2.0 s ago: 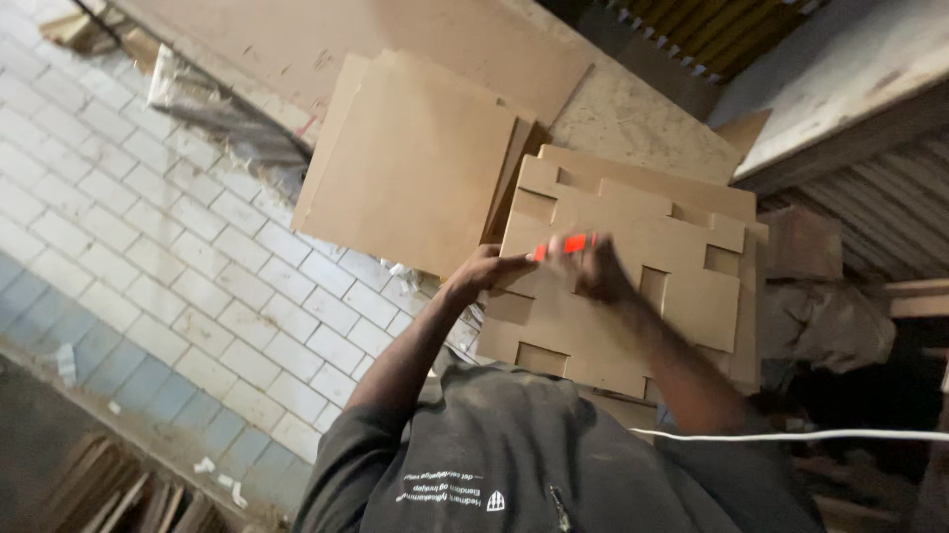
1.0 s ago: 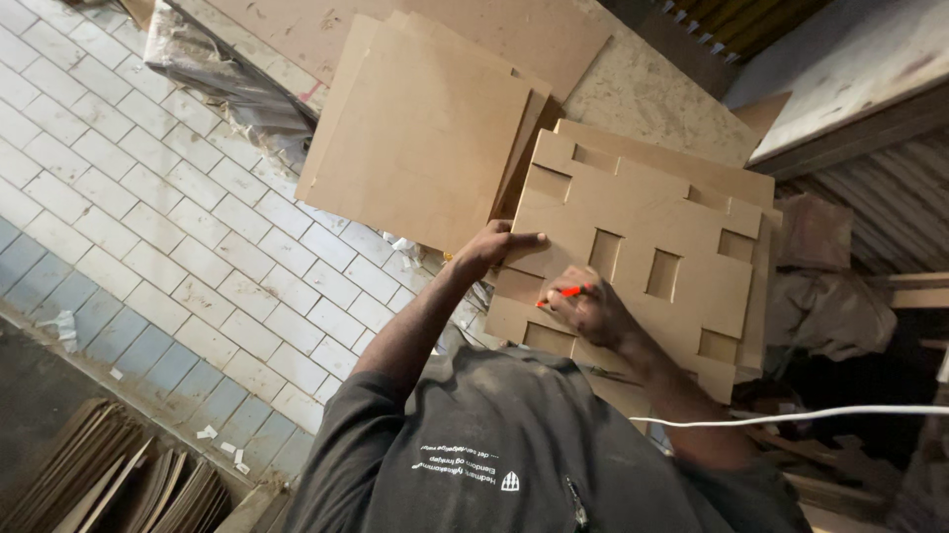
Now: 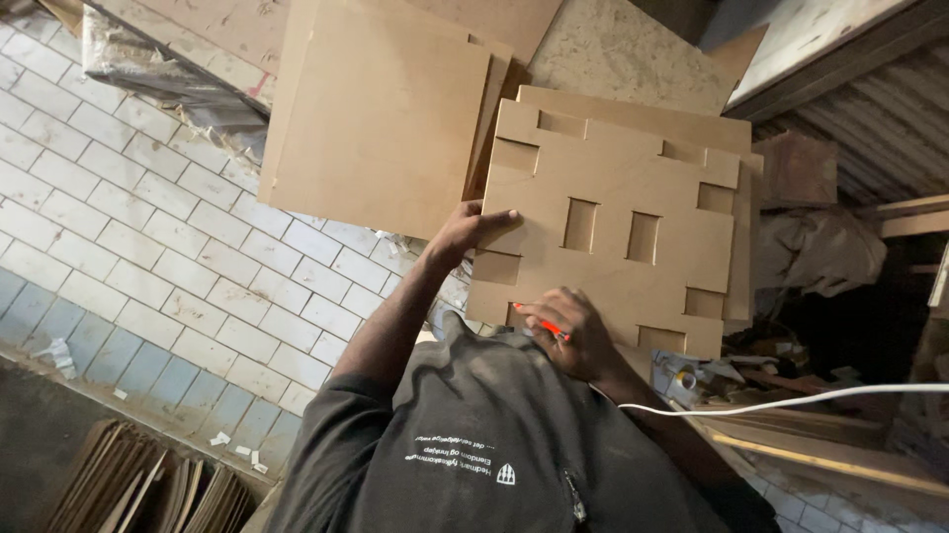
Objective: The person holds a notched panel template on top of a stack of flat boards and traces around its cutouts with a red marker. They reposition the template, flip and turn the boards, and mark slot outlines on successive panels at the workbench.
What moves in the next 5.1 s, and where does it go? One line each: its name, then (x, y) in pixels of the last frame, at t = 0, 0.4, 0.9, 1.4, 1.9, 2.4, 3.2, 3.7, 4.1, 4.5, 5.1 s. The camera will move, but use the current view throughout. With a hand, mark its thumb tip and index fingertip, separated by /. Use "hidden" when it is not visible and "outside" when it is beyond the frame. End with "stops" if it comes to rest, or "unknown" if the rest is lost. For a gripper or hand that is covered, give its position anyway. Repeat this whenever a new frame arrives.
red marker: (543, 323) (575, 333) (598, 216) (601, 211) (618, 249) (669, 231) (664, 260) (712, 166) (722, 150) (735, 132) (731, 198)
left hand: (515, 215)/(517, 219) (515, 216)/(514, 222) (513, 217)/(512, 222) (511, 215)/(508, 220) (511, 212)/(469, 191) (601, 264)/(602, 245) (602, 265)/(601, 251) (604, 264)/(607, 250) (605, 261)/(605, 246) stops
right hand: (532, 320)/(528, 312) (561, 335)/(566, 337) (597, 210)/(586, 207) (594, 210)/(592, 215) (612, 241)/(606, 248) (666, 226)/(659, 226) (660, 255)/(647, 261) (706, 150)/(693, 148) (720, 127)/(707, 139) (729, 115)/(724, 123) (736, 188)/(725, 188)

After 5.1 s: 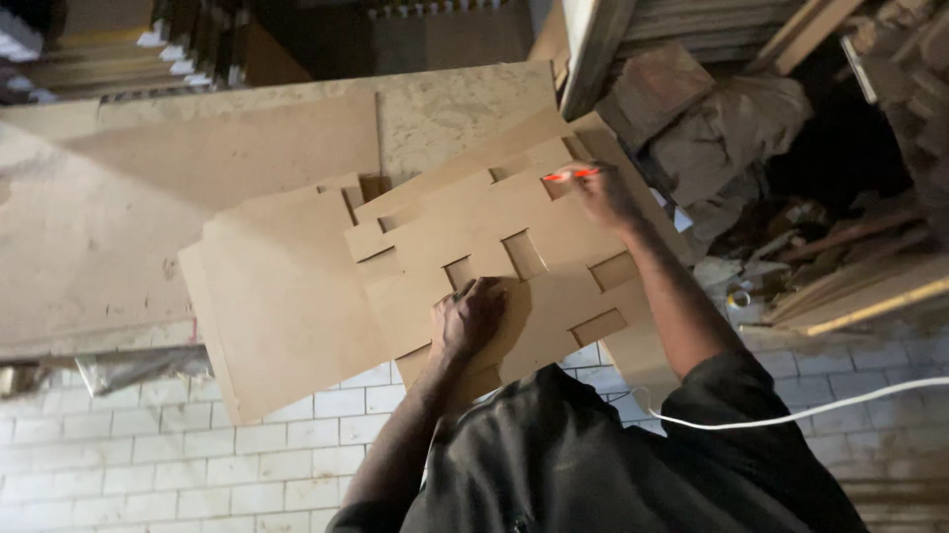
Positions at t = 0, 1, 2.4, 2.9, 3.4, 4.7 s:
red marker: (571, 175) (651, 257) (596, 350) (558, 344) (547, 323) (575, 289)
notched panel template: (494, 266) (489, 273) (492, 273) (494, 276) (495, 276) (517, 246)
plain square brown board: hidden hidden hidden hidden (485, 283) (258, 306)
left hand: (503, 297)/(495, 285) (500, 300)/(493, 287) (497, 304)/(495, 288) (384, 311)/(384, 309) (374, 327)/(405, 330) (292, 355)/(321, 370)
right hand: (564, 167)/(563, 169) (638, 254)/(637, 257) (591, 358)/(593, 353) (561, 376)/(546, 317) (565, 366)/(528, 301) (571, 332)/(556, 272)

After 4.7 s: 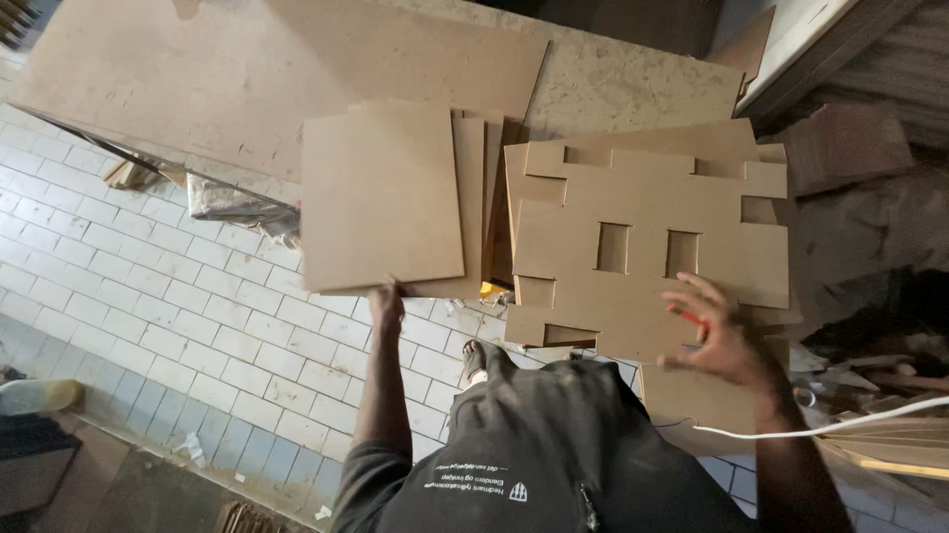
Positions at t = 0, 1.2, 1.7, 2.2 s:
red marker: (690, 317) (783, 248) (780, 275) (766, 300)
notched panel template: (648, 249) (632, 262) (621, 273) (612, 287)
left hand: (382, 258)/(400, 283) (521, 258)/(504, 247) (505, 256)/(490, 247) (512, 255)/(492, 260)
right hand: (664, 357)/(675, 291) (736, 261)/(784, 253) (728, 288)/(767, 300) (724, 299)/(757, 307)

